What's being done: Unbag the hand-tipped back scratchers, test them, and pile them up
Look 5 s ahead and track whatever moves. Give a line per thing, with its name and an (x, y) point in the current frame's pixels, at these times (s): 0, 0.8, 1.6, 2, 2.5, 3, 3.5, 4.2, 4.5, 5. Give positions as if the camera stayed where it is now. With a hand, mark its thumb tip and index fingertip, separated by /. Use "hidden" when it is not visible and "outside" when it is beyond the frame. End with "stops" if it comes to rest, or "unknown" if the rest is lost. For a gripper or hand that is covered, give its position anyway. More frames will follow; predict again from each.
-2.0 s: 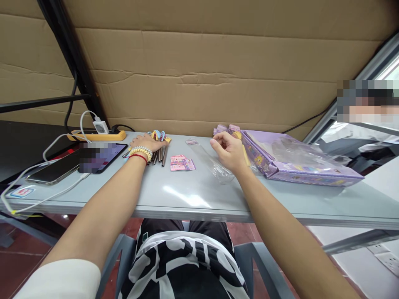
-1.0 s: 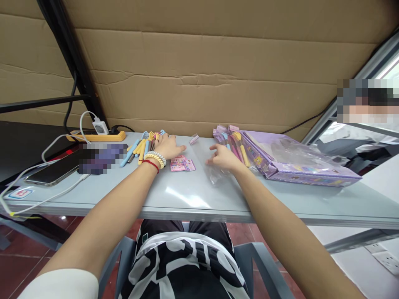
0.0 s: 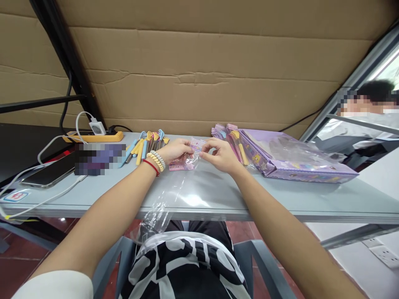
clear plastic sleeve with purple header: (173, 189) (176, 193) (171, 191) (192, 200) (180, 140) (263, 115) (294, 138) hidden hidden hidden
clear plastic sleeve: hidden hidden hidden hidden hidden (228, 153) (228, 153) (228, 153) (227, 147) (225, 142)
left hand: (195, 153)/(194, 151) (203, 157)/(197, 159) (187, 144)/(187, 139) (200, 152)/(196, 153) (152, 116)/(153, 119) (176, 122)/(173, 123) (181, 125)/(178, 128) (184, 131)/(181, 133) (186, 135)/(184, 138) (185, 136)/(184, 140)
right hand: (199, 153)/(202, 153) (204, 151)/(207, 152) (197, 143)/(197, 151) (197, 147)/(201, 147) (201, 162)/(201, 149) (252, 137)/(258, 130) (306, 129)/(287, 124) (258, 120)/(250, 131) (222, 149)/(229, 151) (227, 147)/(229, 149)

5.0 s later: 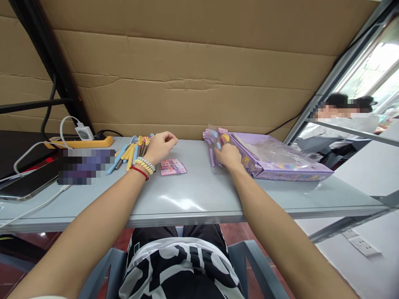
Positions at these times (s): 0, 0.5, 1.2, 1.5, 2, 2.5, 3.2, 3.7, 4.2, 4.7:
blue hand-tipped back scratcher: (218, 144) (178, 143) (168, 135) (170, 135) (195, 128) (222, 121) (198, 127) (173, 140) (200, 148) (218, 141)
clear plastic sleeve: (216, 145) (169, 135) (155, 130) (157, 130) (183, 127) (154, 127) (208, 175) stops
left hand: (177, 141)/(176, 144) (193, 143)/(188, 153) (178, 130)/(178, 136) (181, 130)/(180, 136) (163, 123)/(168, 130) (139, 133)/(140, 133) (177, 131)/(177, 132) (183, 131)/(178, 142) (200, 161)/(196, 153) (200, 162)/(192, 161)
right hand: (218, 150)/(220, 152) (189, 156)/(192, 155) (196, 149)/(196, 149) (198, 146)/(199, 147) (224, 130)/(227, 136) (247, 132)/(250, 134) (223, 131)/(227, 132) (194, 152)/(197, 154) (194, 152)/(193, 150) (227, 123)/(228, 134)

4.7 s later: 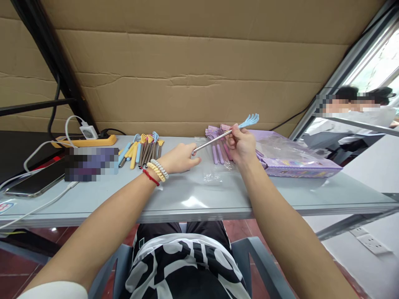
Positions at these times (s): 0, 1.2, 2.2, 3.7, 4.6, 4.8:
blue hand-tipped back scratcher: (219, 137) (247, 133) (253, 129) (269, 128) (267, 126) (265, 124)
left hand: (202, 160)/(194, 158) (218, 164)/(203, 167) (215, 164)/(208, 164) (221, 159)/(201, 164) (149, 142)/(146, 143) (143, 142)/(139, 140)
right hand: (229, 119)/(230, 131) (217, 132)/(228, 149) (209, 142)/(226, 150) (223, 132)/(239, 145) (242, 127)/(247, 141) (239, 128)/(244, 141)

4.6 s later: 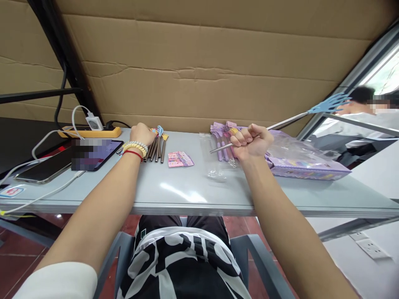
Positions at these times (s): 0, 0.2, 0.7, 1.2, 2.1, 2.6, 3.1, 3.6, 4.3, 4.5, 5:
blue hand-tipped back scratcher: (279, 124) (278, 122) (263, 121) (222, 138) (157, 143) (152, 152) (143, 156) (141, 146) stops
left hand: (154, 136)/(151, 136) (149, 136)/(144, 134) (190, 132)/(187, 136) (193, 144)/(178, 149) (164, 128)/(158, 133) (160, 138)/(150, 138) (145, 160)/(144, 158) (144, 129)/(140, 124) (156, 130)/(154, 130) (177, 135)/(176, 135) (194, 160)/(189, 154)
right hand: (251, 125)/(256, 139) (248, 125)/(253, 139) (240, 118)/(234, 141) (267, 115)/(263, 120) (198, 144)/(198, 135) (195, 152)/(194, 149) (194, 155)/(194, 153) (193, 156)/(194, 155) (202, 149)/(200, 152) (207, 143)/(204, 146) (201, 150)/(207, 149)

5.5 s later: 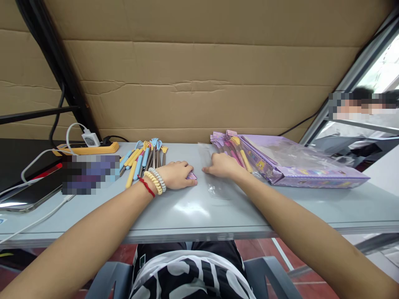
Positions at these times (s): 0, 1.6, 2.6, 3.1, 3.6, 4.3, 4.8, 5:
clear plastic sleeve: (213, 174) (325, 147) hidden hidden hidden hidden hidden hidden
small pink paper card: hidden hidden hidden hidden hidden (196, 167) (187, 177) (187, 177)
left hand: (198, 182)/(191, 175) (200, 160)/(196, 158) (203, 170)/(202, 166) (202, 173)/(200, 169) (201, 174)/(199, 170) (182, 150)/(180, 149) (189, 164)/(185, 165) (189, 165)/(185, 165)
right hand: (203, 170)/(212, 164) (300, 135)/(312, 141) (271, 157)/(263, 157) (267, 165)/(265, 165) unknown

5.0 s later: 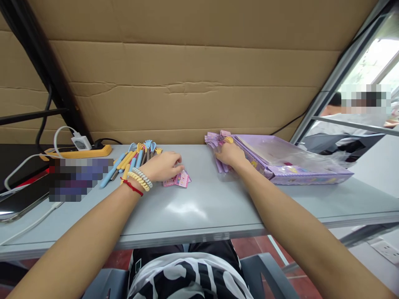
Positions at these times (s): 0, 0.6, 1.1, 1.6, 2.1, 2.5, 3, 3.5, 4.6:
purple hand-tipped back scratcher: (223, 161) (221, 160) (205, 152) (177, 149) (165, 142) (164, 139) (165, 138) (178, 141) (229, 105)
clear plastic sleeve with purple header: (222, 159) (221, 158) (204, 151) (174, 146) (154, 135) (151, 131) (150, 128) (167, 136) (178, 153)
left hand: (183, 166)/(179, 166) (184, 168)/(181, 167) (189, 155)/(184, 163) (184, 148)/(181, 151) (166, 137)/(166, 139) (166, 134)/(167, 137) (170, 136)/(171, 138) (144, 124)/(148, 130) (156, 136)/(149, 139)
right hand: (215, 154)/(222, 153) (216, 156)/(220, 162) (206, 152)/(207, 157) (186, 162)/(194, 166) (196, 164)/(196, 166) (193, 157)/(196, 162) (190, 164)/(194, 167) (205, 154)/(208, 157) (238, 126)/(239, 126)

